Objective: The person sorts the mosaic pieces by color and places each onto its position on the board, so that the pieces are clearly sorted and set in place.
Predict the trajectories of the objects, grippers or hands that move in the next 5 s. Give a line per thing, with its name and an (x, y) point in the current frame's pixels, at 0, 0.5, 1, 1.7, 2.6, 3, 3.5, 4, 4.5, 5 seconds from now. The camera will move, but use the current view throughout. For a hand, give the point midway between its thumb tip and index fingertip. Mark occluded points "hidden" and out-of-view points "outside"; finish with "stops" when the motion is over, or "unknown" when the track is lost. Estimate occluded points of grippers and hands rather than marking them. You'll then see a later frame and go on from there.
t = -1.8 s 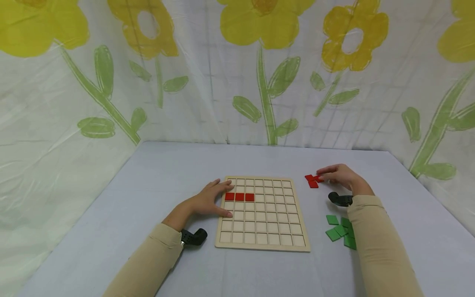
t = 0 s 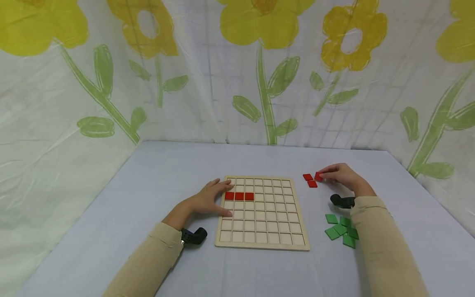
red square tile: (318, 177) (316, 176) (305, 178) (283, 183) (261, 194) stops
right hand: (316, 174) (314, 174) (302, 177) (281, 181) (258, 192) (257, 194) (257, 195) (258, 195) (268, 186) (290, 179)

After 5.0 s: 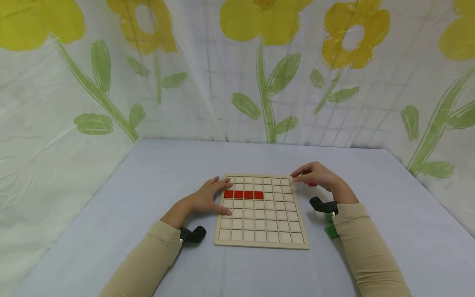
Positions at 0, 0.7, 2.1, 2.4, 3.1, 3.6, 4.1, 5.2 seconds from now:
red square tile: (312, 184) (312, 184) (313, 182) (313, 182) (312, 183) (308, 183) (298, 184) (276, 192)
right hand: (289, 178) (308, 178) (312, 183) (311, 183) (312, 181) (307, 181) (297, 182) (275, 189)

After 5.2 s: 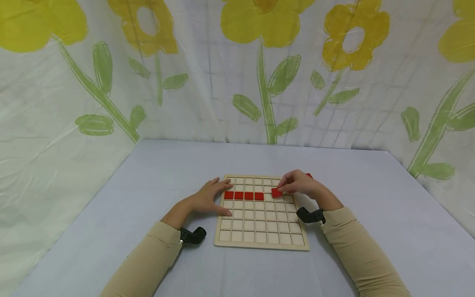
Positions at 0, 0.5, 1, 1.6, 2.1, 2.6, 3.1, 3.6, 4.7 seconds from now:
right hand: (275, 190) (270, 193) (268, 194) (268, 195) (267, 196) (268, 190) (279, 181) (290, 176) (307, 173)

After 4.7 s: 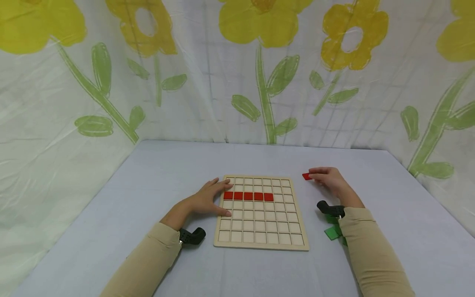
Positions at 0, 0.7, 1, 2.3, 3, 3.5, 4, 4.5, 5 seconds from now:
red square tile: (307, 176) (305, 177) (305, 176) (292, 183) (281, 193) (279, 196) stops
right hand: (307, 173) (305, 177) (306, 177) (291, 182) (280, 195) (278, 197) (278, 198) (278, 200) (299, 205)

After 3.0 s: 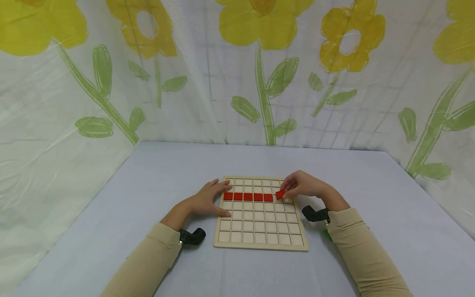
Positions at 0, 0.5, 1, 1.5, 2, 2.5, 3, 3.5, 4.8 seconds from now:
right hand: (279, 195) (278, 198) (277, 199) (278, 201) (299, 206) (319, 214) (343, 226) (348, 229) (351, 234)

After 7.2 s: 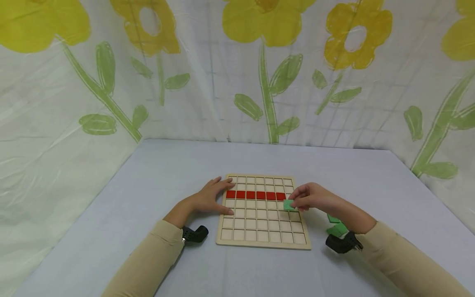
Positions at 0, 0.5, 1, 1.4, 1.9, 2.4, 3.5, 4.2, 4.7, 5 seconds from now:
green square tile: (289, 205) (269, 200) (251, 197) (242, 198) (234, 202) (230, 202) stops
right hand: (287, 204) (267, 199) (250, 196) (241, 197) (232, 199) (229, 200) (229, 201) (238, 202) (250, 211) (259, 214)

